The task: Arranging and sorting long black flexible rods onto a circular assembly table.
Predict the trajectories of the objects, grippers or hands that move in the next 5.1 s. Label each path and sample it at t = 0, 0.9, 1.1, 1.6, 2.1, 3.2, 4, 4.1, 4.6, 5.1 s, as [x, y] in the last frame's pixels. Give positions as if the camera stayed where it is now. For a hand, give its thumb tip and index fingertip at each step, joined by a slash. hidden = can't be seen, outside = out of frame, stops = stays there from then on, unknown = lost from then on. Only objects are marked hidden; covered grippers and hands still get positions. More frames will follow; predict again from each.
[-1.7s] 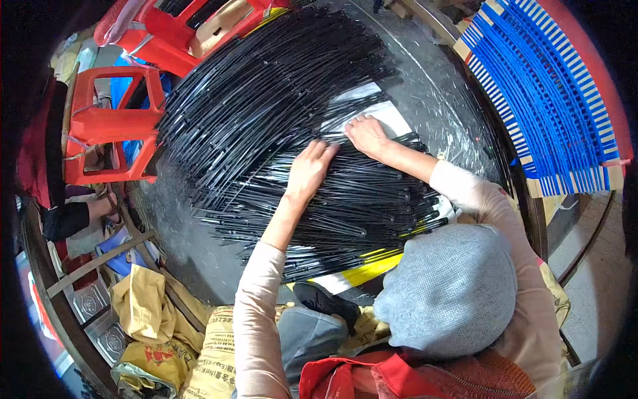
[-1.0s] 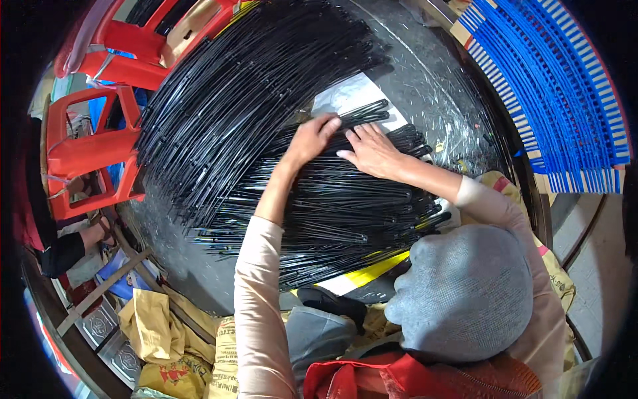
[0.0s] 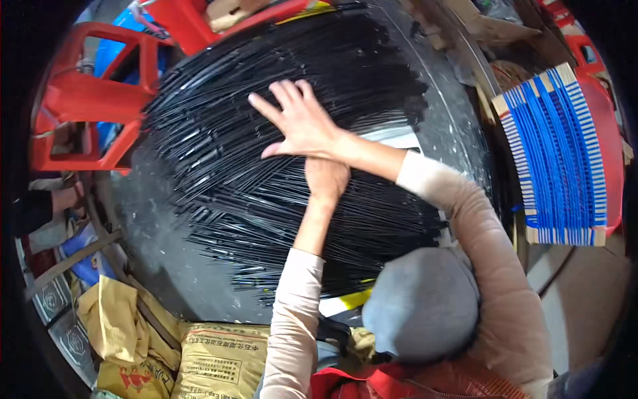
bunch of long black flexible rods: [299, 155] [327, 151] [327, 149] [330, 148] [326, 149] [324, 152] [330, 150] stops
left hand: [346, 157]/[335, 144] [343, 158]/[334, 153] [341, 158]/[332, 153] [340, 158]/[331, 153] [339, 161]/[329, 159] [344, 169]/[335, 159] [356, 133]/[352, 111] [356, 129]/[349, 107] [350, 122]/[343, 106] [342, 127]/[336, 112]
right hand: [269, 154]/[257, 95] [433, 127]/[430, 125] [426, 119]/[419, 118] [427, 126]/[423, 118] [413, 143]/[413, 138] [399, 144]/[400, 135] [407, 141]/[401, 130] [407, 141]/[399, 133] [391, 136]/[387, 130] [394, 154]/[389, 146]

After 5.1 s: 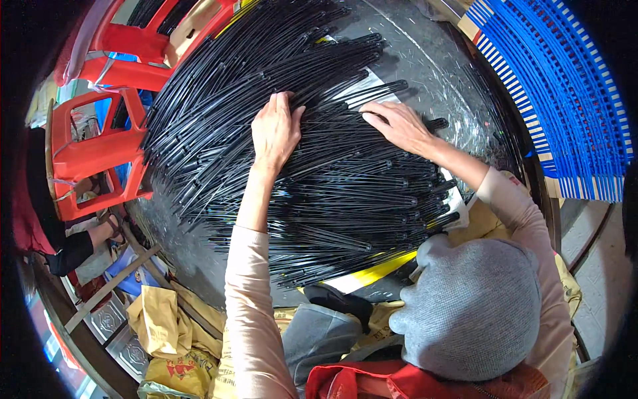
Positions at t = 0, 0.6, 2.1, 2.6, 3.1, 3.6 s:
left hand: [303, 108]/[291, 96] [304, 110]/[293, 99] [320, 126]/[305, 119] [311, 128]/[307, 116] [302, 122]/[298, 120] [302, 123]/[298, 119]
right hand: [367, 118]/[363, 111] [357, 113]/[356, 101] [407, 89]/[392, 75] [354, 96]/[354, 96] [330, 121]/[334, 115] [369, 49]/[367, 48]

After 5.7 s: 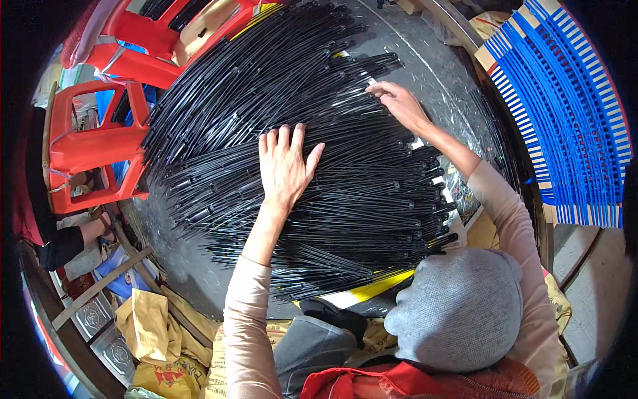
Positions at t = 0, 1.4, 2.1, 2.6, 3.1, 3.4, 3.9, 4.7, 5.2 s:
bunch of long black flexible rods: [299, 145] [295, 139] [296, 140] [294, 140] [294, 140] [293, 141] [290, 143] [286, 175] [294, 156]
left hand: [321, 144]/[300, 125] [287, 122]/[279, 89] [291, 123]/[285, 97] [295, 125]/[290, 109] [295, 126]/[289, 105] [300, 119]/[292, 119] [296, 121]/[289, 127] [294, 157]/[292, 164] [294, 153]/[290, 155]
right hand: [382, 99]/[369, 91] [366, 105]/[353, 79] [350, 103]/[364, 105] [349, 107]/[353, 104] [350, 106]/[349, 102] [355, 109]/[347, 104] [318, 109]/[336, 116] [329, 143]/[340, 145] [343, 99]/[326, 92]

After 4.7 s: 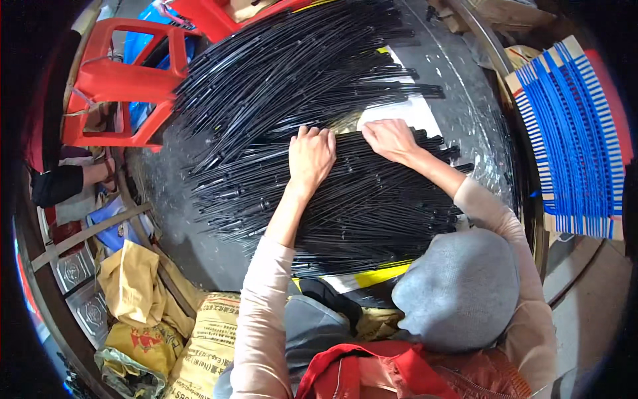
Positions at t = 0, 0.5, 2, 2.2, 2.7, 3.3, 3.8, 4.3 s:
bunch of long black flexible rods: [317, 148] [329, 132] [334, 134] [334, 134] [339, 132] [335, 135] [336, 129] [334, 130]
left hand: [330, 132]/[325, 138] [330, 128]/[323, 131] [337, 133]/[332, 133] [339, 134]/[334, 132] [339, 129]/[329, 117] [340, 130]/[329, 124] stops
right hand: [363, 127]/[371, 132] [384, 90]/[371, 81] [404, 108]/[403, 97] [404, 101]/[397, 96] [399, 113]/[396, 108] [430, 94]/[419, 85] [430, 114]/[421, 115] [415, 94]/[409, 91]

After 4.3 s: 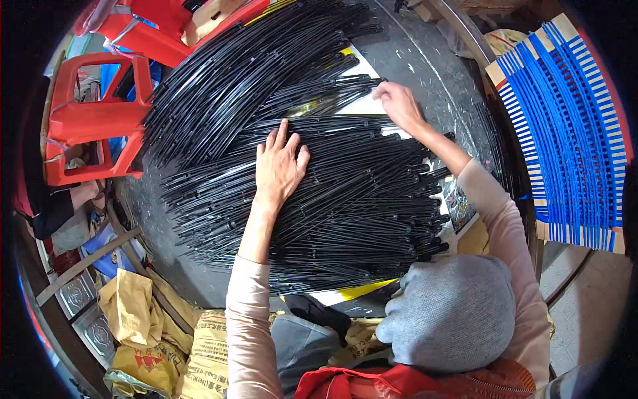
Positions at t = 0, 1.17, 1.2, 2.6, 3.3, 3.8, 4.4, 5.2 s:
bunch of long black flexible rods: [301, 145] [293, 145] [293, 145] [293, 143] [293, 137] [295, 137] [294, 139] [293, 133]
left hand: [304, 148]/[296, 140] [305, 148]/[296, 138] [305, 148]/[296, 137] [318, 127]/[310, 109] [318, 128]/[310, 117] [317, 127]/[316, 104] [319, 129]/[323, 111] [305, 125]/[310, 114]
right hand: [387, 95]/[381, 92] [325, 87]/[326, 81] [325, 89]/[326, 83] [361, 89]/[364, 84] [341, 71]/[346, 59] [353, 112]/[356, 111] [347, 60]/[348, 56] [335, 101]/[341, 99]

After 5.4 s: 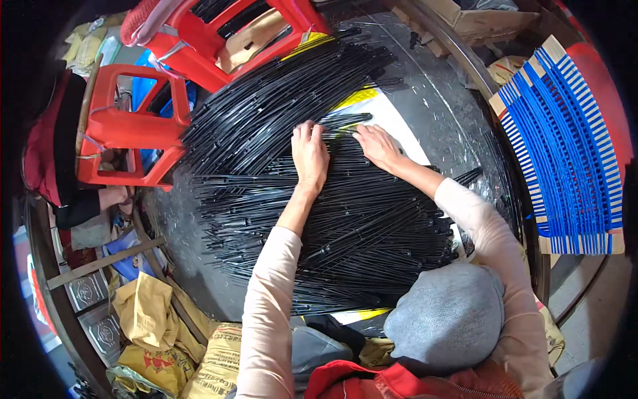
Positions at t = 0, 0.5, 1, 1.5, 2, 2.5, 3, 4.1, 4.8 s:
left hand: [318, 136]/[323, 128] [346, 127]/[337, 121] [342, 135]/[337, 137] [348, 137]/[340, 140] [327, 129]/[327, 113] [328, 129]/[333, 116] [342, 127]/[328, 123] [334, 136]/[325, 147] [329, 106]/[327, 78]
right hand: [357, 135]/[363, 134] [357, 136]/[361, 134] [375, 89]/[372, 73] [358, 114]/[367, 121] [336, 144]/[345, 142] [336, 150]/[345, 137] [338, 152]/[349, 139] [345, 102]/[346, 92] [344, 149]/[352, 141]

